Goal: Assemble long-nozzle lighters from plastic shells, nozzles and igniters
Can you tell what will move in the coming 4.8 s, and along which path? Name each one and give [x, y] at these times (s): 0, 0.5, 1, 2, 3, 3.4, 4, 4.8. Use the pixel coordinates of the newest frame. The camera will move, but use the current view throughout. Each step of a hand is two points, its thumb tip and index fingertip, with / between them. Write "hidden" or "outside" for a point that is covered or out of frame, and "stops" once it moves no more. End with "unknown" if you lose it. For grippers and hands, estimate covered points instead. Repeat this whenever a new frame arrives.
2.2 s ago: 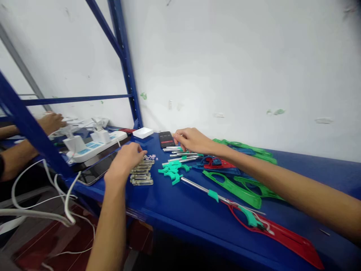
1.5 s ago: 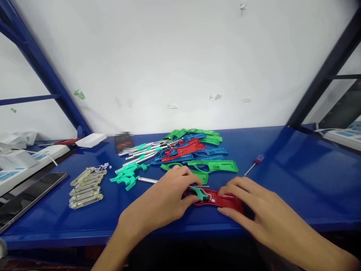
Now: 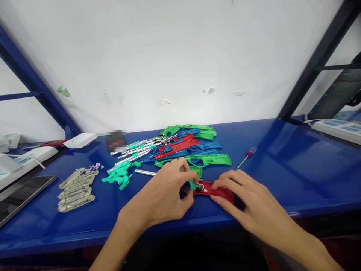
teal plastic trigger: [193, 185] [194, 185] [193, 184] [192, 184] [122, 170] hidden hidden hidden
metal nozzle with teal collar and wired igniter: [151, 173] [151, 173] [151, 173] [151, 173] [151, 173] [151, 173] [151, 173] [161, 178]
left hand: [189, 189]/[198, 190] [190, 186]/[199, 190] [192, 186]/[200, 187] [189, 185]/[196, 192] [136, 171]/[133, 174] [105, 174]/[103, 172] [141, 173]/[142, 168] [169, 178]/[167, 180]
right hand: [216, 195]/[213, 193] [216, 195]/[213, 191] [215, 195]/[213, 191] [216, 195]/[212, 192] [215, 196]/[212, 189] [217, 198]/[213, 187] [216, 196]/[212, 189] [216, 195]/[206, 182]

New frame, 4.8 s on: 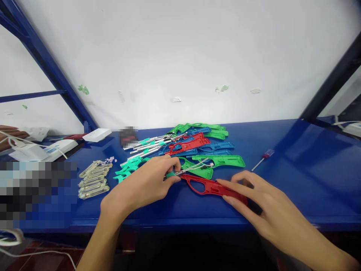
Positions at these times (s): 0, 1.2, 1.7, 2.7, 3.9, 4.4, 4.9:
metal nozzle with teal collar and wired igniter: [172, 174] [153, 125] [151, 136] hidden hidden hidden hidden
left hand: [180, 175]/[177, 177] [163, 128]/[162, 123] [156, 138]/[155, 134] [175, 128]/[173, 117] [174, 136]/[170, 128] [171, 136]/[167, 128] [170, 136]/[165, 127]
right hand: [228, 196]/[216, 182] [228, 193]/[218, 181] [228, 194]/[218, 181] [226, 117]/[223, 109] [230, 136]/[231, 130] stops

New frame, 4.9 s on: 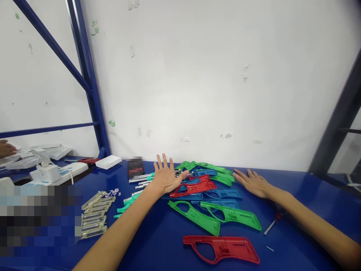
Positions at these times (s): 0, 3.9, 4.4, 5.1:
left hand: [176, 173]/[173, 163] [184, 179]/[181, 171] unknown

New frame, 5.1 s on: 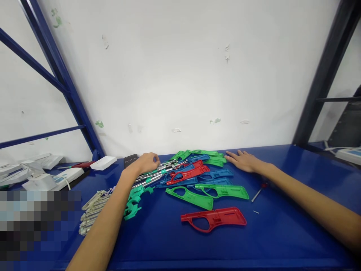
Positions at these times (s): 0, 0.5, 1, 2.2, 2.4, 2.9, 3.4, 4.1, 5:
metal nozzle with teal collar and wired igniter: hidden [156, 165] hidden [186, 208] [186, 204] [183, 197] [178, 191] [176, 194] [181, 199]
right hand: [230, 162]/[230, 157] [230, 162]/[229, 157] [229, 162]/[229, 157] [208, 232]/[201, 222] [205, 212]/[210, 221] [216, 215]/[203, 194] [220, 202]/[213, 192] [229, 198]/[213, 174] [231, 193]/[221, 188]

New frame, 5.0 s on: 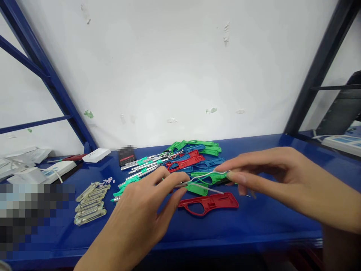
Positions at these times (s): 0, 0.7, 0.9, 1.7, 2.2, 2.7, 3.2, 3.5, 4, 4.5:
metal nozzle with teal collar and wired igniter: [176, 186] [179, 183] [180, 184] [173, 198] [174, 202] [175, 204] [177, 203] [178, 203] [179, 204] [181, 202]
left hand: [179, 186]/[190, 180] [181, 187]/[190, 181] [183, 187]/[192, 182] [174, 199]/[183, 201] [175, 202]/[179, 207] [174, 204]/[177, 209] [174, 205]/[176, 211] [173, 204]/[176, 213] [168, 201]/[176, 210] [171, 198]/[179, 210]
right hand: [226, 178]/[215, 174] [209, 189]/[203, 180] [205, 194]/[201, 189] [194, 194]/[200, 202] [196, 197]/[197, 202] [199, 199]/[200, 202] [200, 200]/[201, 201] [200, 201]/[199, 201] [203, 209]/[200, 200] [203, 208]/[201, 201]

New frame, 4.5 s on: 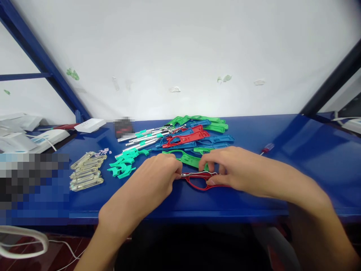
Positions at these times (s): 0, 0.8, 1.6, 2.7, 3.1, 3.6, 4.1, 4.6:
metal nozzle with teal collar and wired igniter: [182, 175] [183, 175] [187, 176] [196, 175] stops
left hand: [171, 171]/[178, 182] [170, 170]/[175, 181] [178, 173]/[190, 177] [184, 174]/[194, 184] [182, 173]/[193, 183] [182, 173]/[192, 184] [189, 174]/[194, 182] [190, 174]/[192, 183]
right hand: [205, 182]/[203, 175] [210, 176]/[206, 180] [215, 179]/[203, 178] [223, 179]/[213, 178] [223, 178]/[213, 178] [221, 179]/[213, 179] [219, 176]/[214, 176] [210, 169]/[204, 172]

